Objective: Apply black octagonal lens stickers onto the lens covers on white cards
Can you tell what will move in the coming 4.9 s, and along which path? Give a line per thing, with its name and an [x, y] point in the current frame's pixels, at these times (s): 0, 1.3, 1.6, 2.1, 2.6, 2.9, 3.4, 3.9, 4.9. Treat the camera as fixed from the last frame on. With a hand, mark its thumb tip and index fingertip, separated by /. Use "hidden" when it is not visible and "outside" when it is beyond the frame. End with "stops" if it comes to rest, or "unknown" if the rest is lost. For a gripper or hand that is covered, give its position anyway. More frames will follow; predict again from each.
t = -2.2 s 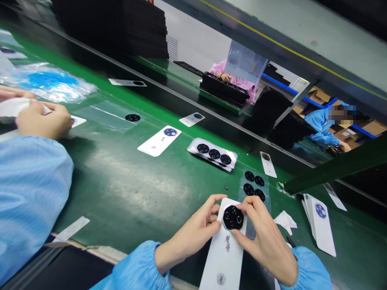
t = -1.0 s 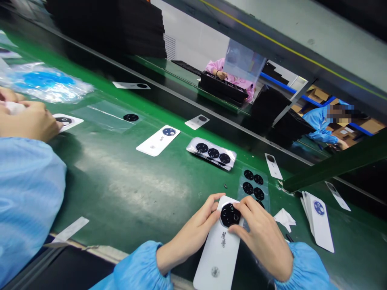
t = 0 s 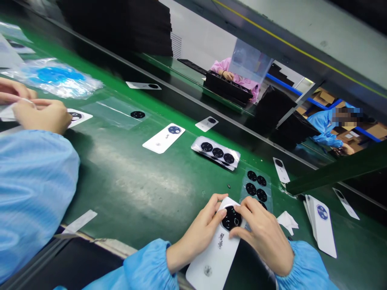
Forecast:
black octagonal lens sticker: [231, 218] [230, 215] [231, 215] [230, 215] [232, 215] [233, 218] [232, 221] [230, 216] [230, 209]
left hand: [228, 207]/[228, 200] [231, 206]/[231, 201] [237, 216]/[232, 201] [238, 225]/[234, 203] [237, 228]/[229, 194] [236, 226]/[232, 197] [239, 211]/[232, 212] [237, 209]/[229, 215] [241, 222]/[228, 197]
right hand: [232, 225]/[236, 218] [235, 214]/[235, 209] [237, 213]/[235, 208] [239, 207]/[236, 208] [236, 222]/[239, 213] [237, 218]/[239, 219] [238, 204]/[238, 217] [240, 198]/[237, 206] [235, 213]/[235, 202]

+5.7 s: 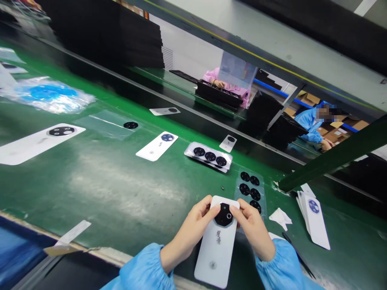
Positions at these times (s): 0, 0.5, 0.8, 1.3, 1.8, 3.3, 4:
white phone back card: [217, 242] [212, 246] [214, 247] [216, 245] [216, 244] [208, 221] [205, 227]
black octagonal lens sticker: [224, 214] [221, 214] [224, 214] [225, 213] [225, 212] [213, 197] [214, 204]
left hand: [224, 206]/[220, 211] [223, 203]/[221, 210] [222, 207]/[221, 214] [228, 221]/[225, 212] [227, 219]/[224, 211] [212, 197]/[210, 186] [211, 192]/[207, 201]
right hand: [231, 205]/[236, 217] [231, 203]/[232, 219] [234, 203]/[232, 216] [235, 202]/[235, 217] [228, 210]/[230, 213] [217, 187]/[219, 198] [217, 190]/[225, 203]

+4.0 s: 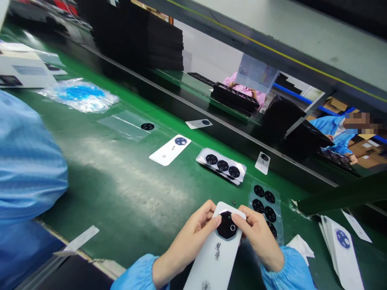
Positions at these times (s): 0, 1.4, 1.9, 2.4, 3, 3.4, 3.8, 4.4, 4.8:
white phone back card: [216, 254] [195, 105] [209, 123] stops
black octagonal lens sticker: [227, 225] [203, 104] [212, 126] stops
white phone back card: outside outside outside outside outside outside outside outside [236, 271]
left hand: [226, 214]/[220, 222] [180, 103]/[176, 100] unknown

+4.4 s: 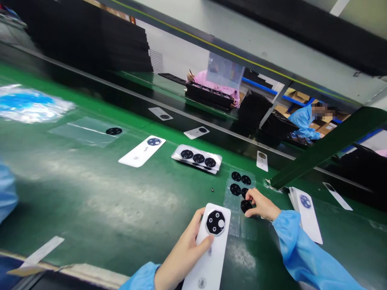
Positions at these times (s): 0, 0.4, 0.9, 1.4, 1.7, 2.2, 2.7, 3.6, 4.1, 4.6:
white phone back card: [209, 251] [201, 238] [198, 231] [198, 230] [198, 230] [198, 231] [198, 230] [199, 232] stops
left hand: [218, 231]/[213, 211] [208, 220]/[204, 202] [203, 216]/[199, 194] [204, 215]/[201, 195] [204, 215]/[200, 194] [203, 216]/[203, 196] [205, 212]/[202, 193] [205, 216]/[204, 196] [204, 219]/[203, 198] [204, 219]/[203, 198]

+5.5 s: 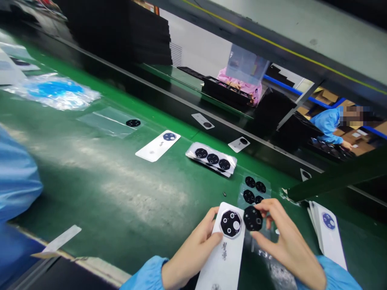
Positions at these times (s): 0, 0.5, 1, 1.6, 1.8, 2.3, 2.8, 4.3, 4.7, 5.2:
white phone back card: [223, 253] [228, 258] [228, 257] [228, 258] [229, 258] [229, 260] [225, 263] [223, 263] [226, 271] [224, 272]
black octagonal lens sticker: [253, 218] [237, 227] [236, 227] [236, 228] [236, 227] [237, 229] [236, 231] [236, 233] [238, 239] [233, 242]
left hand: [227, 234]/[228, 213] [229, 237]/[233, 214] [229, 237]/[232, 213] [228, 236]/[233, 214] [230, 227]/[233, 215] [231, 222]/[233, 220] [231, 222]/[234, 225] [246, 244]/[239, 228] [248, 251]/[239, 232] [241, 223]/[227, 233]
right hand: [259, 229]/[255, 211] [246, 238]/[240, 224] [244, 238]/[239, 224] [243, 238]/[238, 224] [243, 238]/[238, 224] [243, 241]/[238, 228] [240, 242]/[239, 227] [241, 234]/[243, 234] [242, 226]/[249, 239] [238, 229]/[246, 243]

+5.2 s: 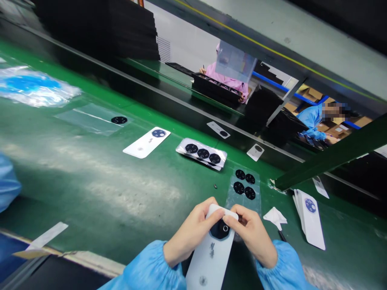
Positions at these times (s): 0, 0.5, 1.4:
white phone back card: [212, 251] [211, 248] [211, 241]
black octagonal lens sticker: [220, 226] [217, 220] [221, 210]
left hand: [227, 209]/[215, 219] [225, 202]/[214, 211] [226, 216]/[224, 210]
right hand: [224, 213]/[233, 226] [227, 212]/[230, 229] [233, 204]/[233, 218]

